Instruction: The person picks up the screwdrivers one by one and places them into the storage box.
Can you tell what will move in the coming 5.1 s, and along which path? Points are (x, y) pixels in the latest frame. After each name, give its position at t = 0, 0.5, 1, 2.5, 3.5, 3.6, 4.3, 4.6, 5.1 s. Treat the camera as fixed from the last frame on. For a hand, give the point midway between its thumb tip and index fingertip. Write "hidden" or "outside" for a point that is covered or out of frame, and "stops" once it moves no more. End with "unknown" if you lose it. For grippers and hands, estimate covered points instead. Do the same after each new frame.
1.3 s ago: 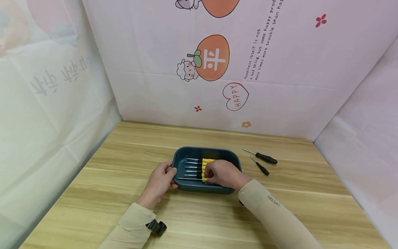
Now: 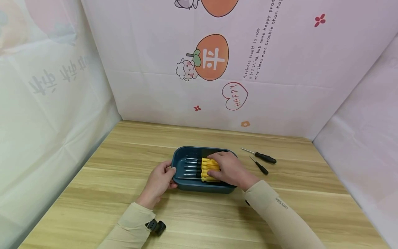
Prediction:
right hand: (212, 165) (214, 160) (219, 156) (241, 147) (256, 146) (258, 146) (263, 151) (264, 152) (265, 155)

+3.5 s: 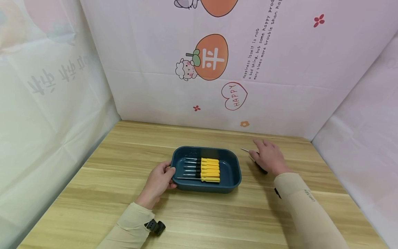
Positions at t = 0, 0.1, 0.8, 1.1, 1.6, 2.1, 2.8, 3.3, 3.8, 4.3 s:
right hand: (256, 146) (258, 146) (263, 151) (264, 152) (265, 155) (265, 156) (266, 158) (267, 159) (267, 160) (267, 157)

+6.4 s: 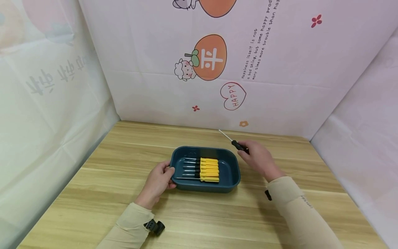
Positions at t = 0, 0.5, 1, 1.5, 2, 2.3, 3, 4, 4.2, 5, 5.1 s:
long black-handled screwdriver: (237, 145) (231, 146) (223, 149) (219, 152) (214, 158) (211, 162) (206, 175) (203, 180) stops
right hand: (242, 148) (235, 150) (228, 152) (223, 155) (219, 160) (218, 165) (213, 176) (212, 182) stops

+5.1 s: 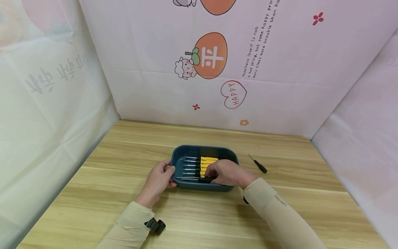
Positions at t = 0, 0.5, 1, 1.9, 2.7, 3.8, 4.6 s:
right hand: (212, 182) (213, 182) (213, 182) (213, 181) (211, 176) (214, 167) (218, 159)

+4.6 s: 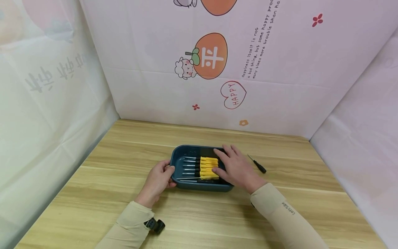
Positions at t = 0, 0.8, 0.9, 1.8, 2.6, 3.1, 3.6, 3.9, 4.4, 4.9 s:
right hand: (218, 159) (229, 153) (231, 152) (248, 150) (258, 157) (262, 163) (264, 168) (265, 169) (265, 170) (263, 167)

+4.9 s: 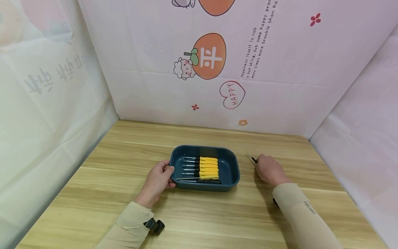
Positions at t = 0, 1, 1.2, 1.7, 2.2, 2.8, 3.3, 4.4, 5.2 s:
short black-handled screwdriver: (256, 162) (248, 152) (245, 151) (239, 151) (231, 153) (217, 160) (210, 167) (205, 180) (207, 183)
right hand: (263, 166) (253, 154) (251, 154) (245, 153) (237, 155) (224, 163) (216, 170) (213, 181) (214, 183)

